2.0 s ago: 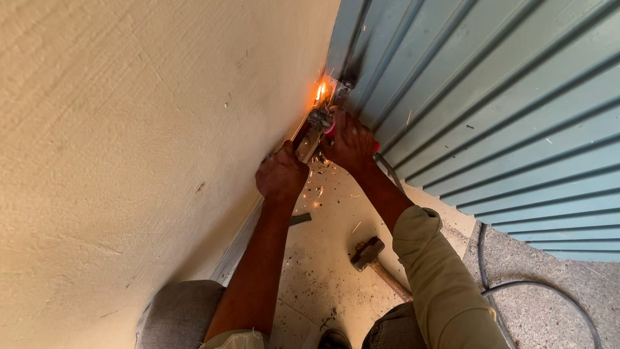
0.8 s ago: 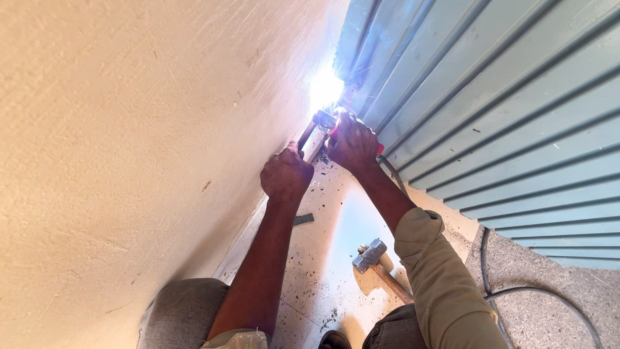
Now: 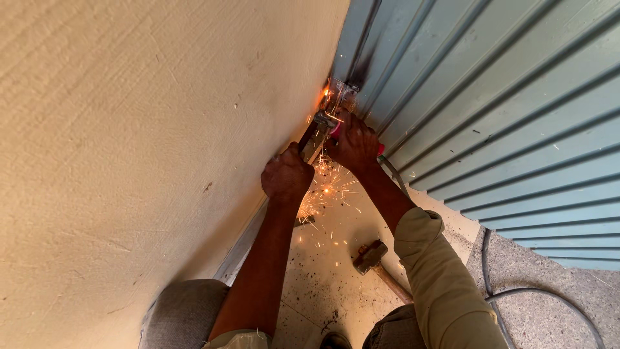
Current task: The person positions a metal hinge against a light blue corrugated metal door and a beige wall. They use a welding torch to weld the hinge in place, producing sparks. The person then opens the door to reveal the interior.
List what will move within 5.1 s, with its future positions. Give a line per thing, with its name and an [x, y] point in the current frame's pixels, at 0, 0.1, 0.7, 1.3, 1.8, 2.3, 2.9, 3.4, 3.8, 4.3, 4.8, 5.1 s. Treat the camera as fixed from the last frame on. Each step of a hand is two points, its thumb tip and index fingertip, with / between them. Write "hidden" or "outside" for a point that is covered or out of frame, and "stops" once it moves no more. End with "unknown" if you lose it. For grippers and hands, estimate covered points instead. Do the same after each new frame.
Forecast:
red welding electrode holder: [336, 130] [336, 130] [336, 130] [337, 130] [337, 129] [336, 129] [337, 128] [337, 127] [339, 129] [340, 193] [344, 205] [346, 206]
right hand: [332, 138]/[341, 109] [333, 139]/[341, 108] [333, 137]/[342, 111] [334, 136]/[341, 109] [333, 137]/[341, 107] [336, 135]/[342, 111] [333, 136]/[344, 106] [334, 135]/[341, 107] [336, 135]/[344, 108] [333, 203]/[342, 179] [336, 214]/[353, 185] [339, 216]/[352, 192]

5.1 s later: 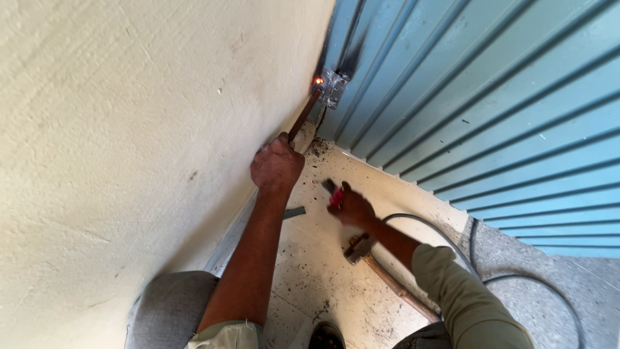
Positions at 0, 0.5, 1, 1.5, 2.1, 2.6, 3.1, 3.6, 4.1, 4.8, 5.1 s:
red welding electrode holder: [337, 198] [371, 167] [369, 142] [344, 114] [342, 116] [341, 117] [338, 117] [336, 111] stops
rusty metal chisel bar: [300, 120] [303, 119] [304, 123] [303, 123] [305, 122] [304, 128] [303, 124] [308, 188] [313, 292] [322, 314] [323, 322]
left hand: [292, 146]/[289, 144] [298, 149]/[292, 148] [297, 152]/[294, 149] [298, 150]/[293, 149] [299, 152]/[294, 149] [297, 147]/[292, 148] [301, 145]/[295, 148] [296, 197]/[287, 197] [290, 304]/[283, 305] [301, 327]/[292, 325] [306, 329]/[296, 327]
right hand: [330, 208]/[343, 184] [361, 169]/[367, 147] [361, 158]/[382, 118] [338, 134]/[354, 92] [338, 133]/[351, 93] [339, 136]/[349, 95] [339, 131]/[345, 95] [337, 122]/[342, 91] [340, 126]/[345, 94] [341, 134]/[345, 93] [337, 132]/[350, 88]

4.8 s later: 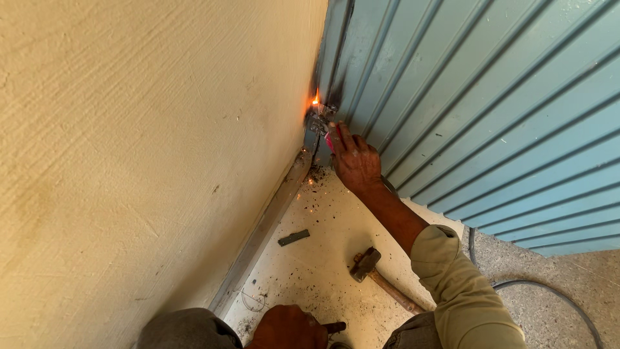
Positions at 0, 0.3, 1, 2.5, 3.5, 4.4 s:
red welding electrode holder: [330, 142] [330, 139] [329, 139] [347, 174] stops
rusty metal chisel bar: [331, 329] [334, 337] [334, 338] [332, 344] [326, 339] [326, 339]
left hand: [313, 342]/[304, 343] [317, 344]/[308, 345] [318, 345]/[307, 345] outside/[307, 348] outside/[306, 336] outside/[309, 331]
right hand: [334, 159]/[333, 123] [329, 157]/[337, 118] [333, 152]/[330, 125] [344, 188]/[352, 153] [343, 179]/[354, 148] [343, 185]/[350, 152]

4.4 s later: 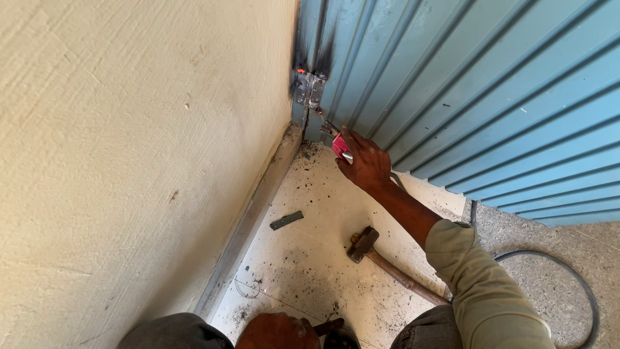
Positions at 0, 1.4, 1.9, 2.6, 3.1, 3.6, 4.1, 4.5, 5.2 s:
red welding electrode holder: [341, 145] [334, 142] [343, 166] [342, 155] [340, 155] [336, 155] [330, 152] [326, 149] [326, 149]
rusty metal chisel bar: [325, 328] [300, 282] [284, 130] [293, 141] [291, 140] [294, 144] [293, 141] [291, 149] [295, 142]
left hand: outside/[307, 319] [267, 324]/[276, 282] [271, 148]/[263, 150] [283, 163]/[273, 166] [285, 166]/[275, 168] [287, 168]/[279, 168] stops
right hand: [338, 161]/[344, 125] [335, 153]/[340, 128] [333, 157]/[336, 166] [332, 168]/[345, 152] [330, 170]/[344, 151] [327, 171]/[339, 151] [323, 166]/[338, 142] [318, 161]/[333, 140] [319, 160]/[335, 140]

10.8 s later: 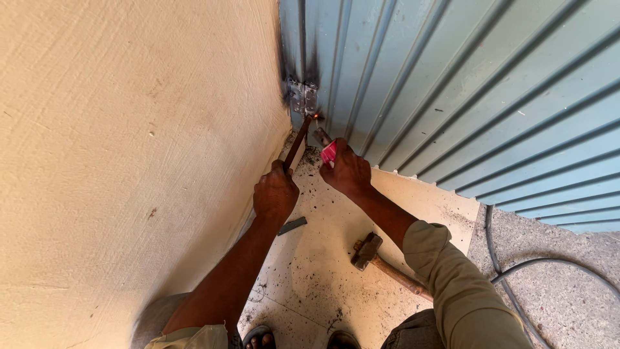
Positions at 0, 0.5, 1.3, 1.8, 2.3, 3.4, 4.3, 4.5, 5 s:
red welding electrode holder: [329, 152] [328, 156] [332, 152] [353, 163] [337, 147] stops
rusty metal chisel bar: [294, 146] [294, 147] [295, 145] [303, 159] [290, 144] stops
left hand: [289, 170]/[283, 172] [290, 169]/[283, 171] [290, 170]/[283, 169] [294, 174]/[287, 174] [283, 164]/[279, 167] stops
right hand: [327, 166]/[339, 147] [323, 170]/[337, 148] [326, 165]/[338, 147] [349, 171]/[353, 147] [338, 160]/[344, 137] [336, 162]/[346, 139] [332, 164]/[345, 141] stops

